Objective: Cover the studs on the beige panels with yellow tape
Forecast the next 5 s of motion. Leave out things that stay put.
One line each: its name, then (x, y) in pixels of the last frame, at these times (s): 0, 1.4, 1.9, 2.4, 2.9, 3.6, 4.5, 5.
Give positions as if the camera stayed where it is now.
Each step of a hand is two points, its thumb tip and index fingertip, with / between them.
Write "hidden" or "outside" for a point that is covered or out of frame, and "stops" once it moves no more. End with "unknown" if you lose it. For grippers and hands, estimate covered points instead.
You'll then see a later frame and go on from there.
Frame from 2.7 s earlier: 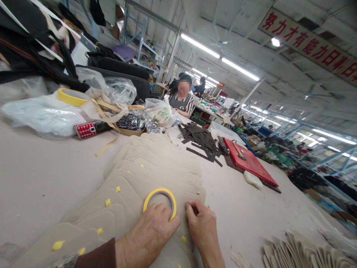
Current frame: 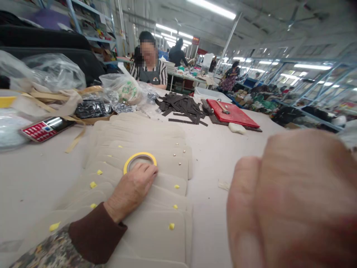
yellow tape roll: (140, 166) hidden (146, 159) (150, 172) (152, 173) (147, 170) (146, 175) (145, 176)
small yellow tape piece: hidden hidden hidden hidden (164, 181) (180, 173) (176, 193) (177, 195)

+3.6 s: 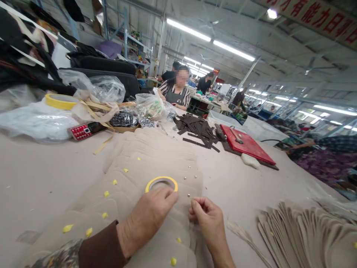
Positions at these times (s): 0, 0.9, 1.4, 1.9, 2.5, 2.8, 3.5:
yellow tape roll: (162, 189) (157, 193) (157, 193) (161, 191) (170, 190) (166, 195) (165, 200)
small yellow tape piece: (192, 199) (184, 222) (185, 224) (184, 229) (184, 235) stops
left hand: (171, 201)/(173, 208) (160, 210)/(168, 214) (161, 209)/(168, 214) (165, 208)/(170, 214) (177, 203)/(189, 192) (171, 213)/(185, 204) (165, 222)/(180, 220)
right hand: (191, 199)/(191, 204) (185, 223)/(186, 230) (189, 220)/(189, 223) (185, 221)/(183, 229) (185, 227)/(187, 241) (187, 238)/(179, 239) (183, 236)/(182, 233)

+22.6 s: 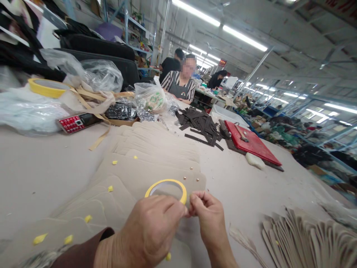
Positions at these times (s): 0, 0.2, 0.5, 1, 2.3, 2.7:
yellow tape roll: (166, 196) (158, 192) (158, 195) (157, 195) (165, 195) (160, 194)
small yellow tape piece: (189, 208) (188, 203) (179, 206) (176, 230) stops
left hand: (175, 210)/(180, 223) (165, 207)/(169, 215) (162, 215)/(169, 221) (160, 218)/(169, 223) (172, 210)/(180, 212) (167, 207)/(172, 220)
right hand: (189, 196)/(189, 205) (188, 201)/(188, 208) (181, 204)/(180, 213) (187, 203)/(187, 210) (186, 210)/(178, 212) (183, 206)/(180, 213)

